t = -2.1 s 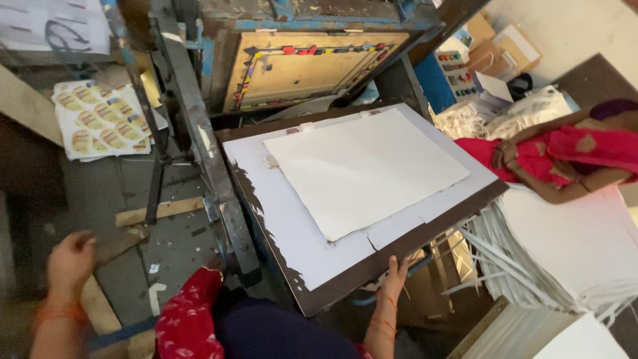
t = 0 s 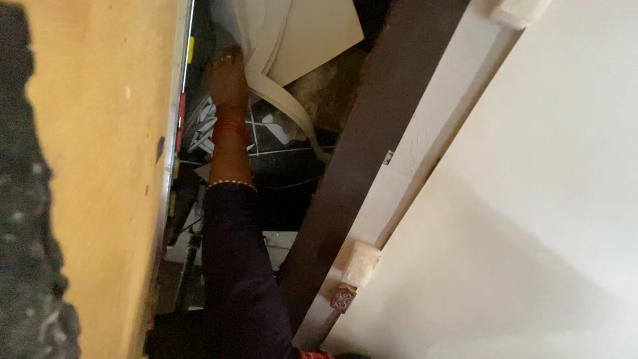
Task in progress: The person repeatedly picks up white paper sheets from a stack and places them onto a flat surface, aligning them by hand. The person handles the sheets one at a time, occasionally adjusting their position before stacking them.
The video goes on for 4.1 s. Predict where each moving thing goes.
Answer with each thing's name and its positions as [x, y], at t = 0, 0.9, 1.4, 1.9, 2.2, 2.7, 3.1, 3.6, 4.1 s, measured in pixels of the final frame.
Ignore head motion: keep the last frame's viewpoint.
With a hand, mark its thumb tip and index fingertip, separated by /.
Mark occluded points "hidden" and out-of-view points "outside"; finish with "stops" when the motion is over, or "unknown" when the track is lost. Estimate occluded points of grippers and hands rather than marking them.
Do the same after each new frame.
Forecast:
bunch of white paper scraps and strips: [261, 35] [262, 26] [249, 33] [237, 11] outside outside outside outside hidden
left hand: [242, 47]/[236, 10] [257, 41]/outside [243, 18]/outside [249, 86]/[239, 52] [268, 123]/[266, 79] outside outside [619, 310]/outside [608, 312]/[625, 298]

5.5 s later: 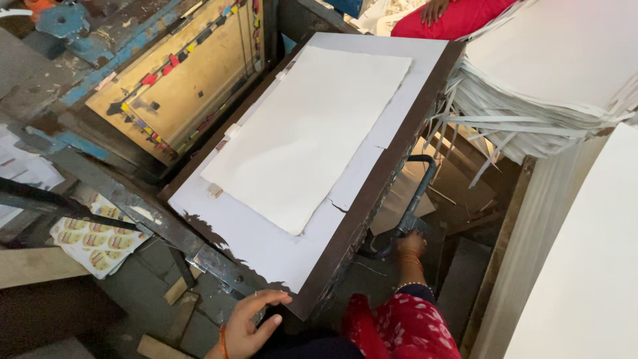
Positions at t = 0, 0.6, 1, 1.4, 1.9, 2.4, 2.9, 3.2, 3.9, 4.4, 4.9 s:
white paper sheet: [588, 264] [588, 264] outside outside outside outside outside outside outside [564, 301] [559, 292]
left hand: [277, 316]/[285, 294] outside/[325, 334] [361, 344]/[383, 335] [423, 358]/[440, 355] outside outside outside outside [469, 306]/[484, 301] [386, 272]/[395, 270] [447, 201]/[467, 200]
right hand: [388, 232]/[415, 224] [360, 265]/[367, 256] [510, 314]/[546, 338] [537, 337]/[570, 346] [527, 333]/[562, 341] [523, 325]/[551, 333] [518, 319]/[552, 341] [577, 341]/[587, 351] outside/[527, 344] outside outside

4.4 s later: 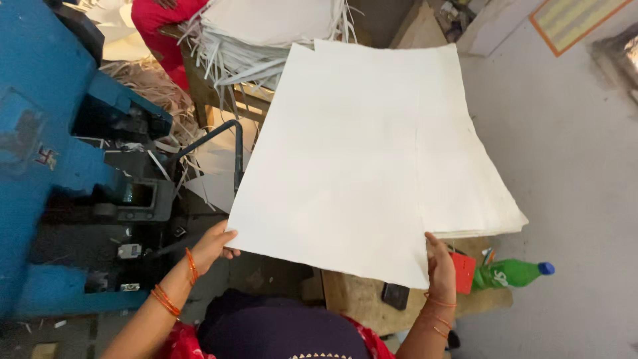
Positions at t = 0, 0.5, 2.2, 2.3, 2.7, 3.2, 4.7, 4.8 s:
white paper sheet: [337, 165] [335, 157] hidden outside [88, 199] stops
left hand: [235, 230]/[244, 225] [237, 137]/[253, 131] unknown
right hand: [432, 241]/[423, 229] [375, 247]/[382, 229] [262, 313]/[249, 296] outside/[241, 335] outside/[182, 357] outside [405, 231]/[397, 221] [411, 205]/[405, 195]

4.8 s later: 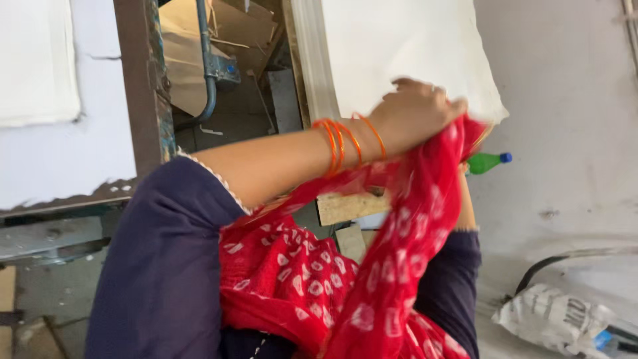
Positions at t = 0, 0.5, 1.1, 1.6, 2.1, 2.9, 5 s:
white paper sheet: [404, 45] [404, 45] [397, 30] [408, 33] [412, 28] [349, 23] outside
left hand: [418, 129]/[427, 121] [325, 241]/[334, 231] [183, 301]/[221, 278] [328, 116]/[332, 111] [326, 114]/[335, 110] [246, 77]/[250, 76] outside
right hand: [411, 96]/[405, 86] [326, 100]/[350, 91] [332, 102]/[354, 104] [345, 132]/[346, 96] [344, 124]/[348, 102] [406, 138]/[405, 133] [350, 106]/[372, 92]

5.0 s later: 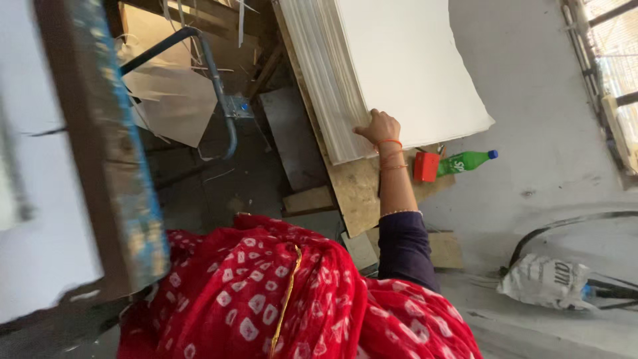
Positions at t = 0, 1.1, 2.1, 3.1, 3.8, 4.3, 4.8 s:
white paper sheet: [409, 65] [370, 44] [378, 43] [397, 51] [387, 52] [379, 54] [372, 54]
stack of white paper sheets: [394, 75] [383, 57] [383, 62] [387, 68] stops
left hand: [60, 269]/[30, 263] [355, 139]/[336, 121] [345, 139]/[338, 120] [345, 155]/[347, 148] [340, 128]/[338, 117] [344, 117]/[346, 112] [346, 117]/[342, 100]
right hand: [357, 130]/[375, 115] [454, 94]/[455, 105] [349, 91]/[368, 78] [348, 111]/[361, 96] [337, 110]/[354, 103] [340, 104]/[348, 100] [329, 135]/[340, 100]

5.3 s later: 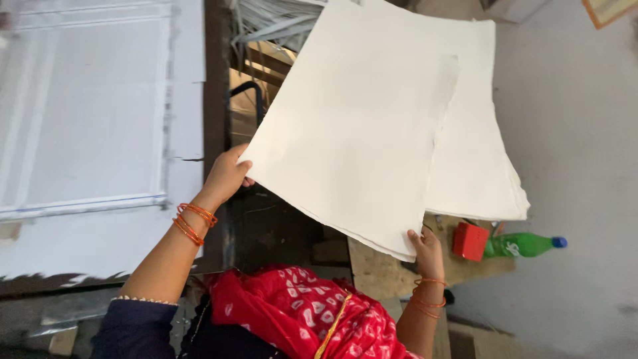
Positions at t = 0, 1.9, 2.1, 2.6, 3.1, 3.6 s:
white paper sheet: [359, 135] hidden hidden hidden hidden [109, 82]
white paper sheet: [474, 135] [430, 143] [425, 147] [426, 143] [427, 134] [367, 133]
left hand: [246, 164]/[254, 152] [17, 244]/outside [268, 191]/[272, 177] [352, 186]/[357, 183] [358, 177]/[359, 173] [263, 171]/[272, 169]
right hand: [411, 230]/[416, 230] [355, 176]/[380, 173] [353, 177]/[375, 172] [351, 178]/[370, 172] [360, 167]/[373, 160] [420, 232]/[422, 224]

